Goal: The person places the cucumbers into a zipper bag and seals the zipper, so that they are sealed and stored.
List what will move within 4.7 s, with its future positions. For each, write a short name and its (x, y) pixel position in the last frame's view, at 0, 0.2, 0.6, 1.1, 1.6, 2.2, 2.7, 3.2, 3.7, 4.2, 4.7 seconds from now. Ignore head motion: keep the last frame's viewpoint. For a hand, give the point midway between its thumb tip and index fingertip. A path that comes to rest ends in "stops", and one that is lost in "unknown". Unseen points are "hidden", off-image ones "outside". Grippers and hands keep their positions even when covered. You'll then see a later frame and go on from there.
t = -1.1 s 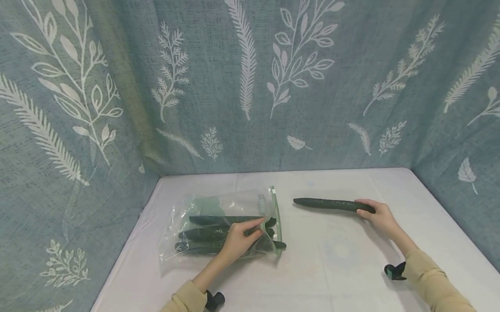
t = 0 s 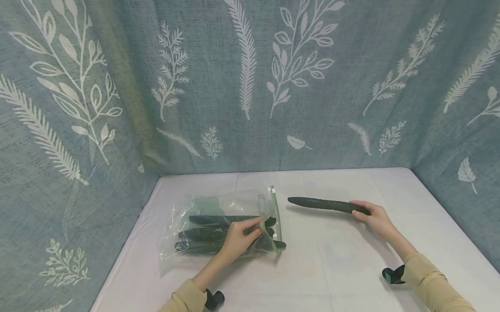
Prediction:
dark green cucumber: (329, 205) (327, 205) (321, 210) (311, 213) (301, 215) (292, 214) (284, 213) (274, 213) (265, 212) (258, 211) (251, 212)
right hand: (337, 204) (335, 205) (330, 207) (321, 210) (310, 211) (302, 211) (294, 211) (285, 211) (277, 210) (270, 210) (263, 210)

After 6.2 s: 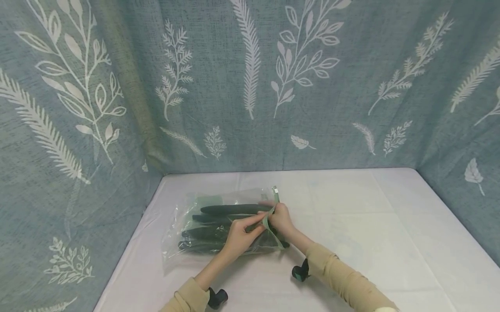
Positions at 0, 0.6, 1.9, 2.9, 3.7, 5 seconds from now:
clear zipper bag with green print: (225, 229) (225, 229) (226, 229) (226, 229) (227, 229) (236, 218)
left hand: (257, 219) (256, 220) (259, 218) (262, 224) (270, 253) (241, 200)
right hand: (252, 208) (243, 205) (250, 208) (272, 200) (267, 190) (281, 189)

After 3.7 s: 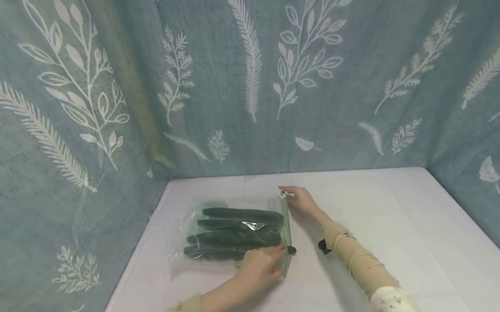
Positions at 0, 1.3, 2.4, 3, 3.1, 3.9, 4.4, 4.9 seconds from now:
clear zipper bag with green print: (231, 233) (240, 222) (282, 205) (281, 204) (284, 205) (284, 207) (291, 208) (291, 207)
left hand: (275, 258) (244, 204) (223, 157) (332, 177) (332, 176) (321, 181) (280, 170) (229, 152)
right hand: (272, 192) (286, 192) (327, 176) (329, 175) (330, 177) (327, 184) (342, 184) (351, 182)

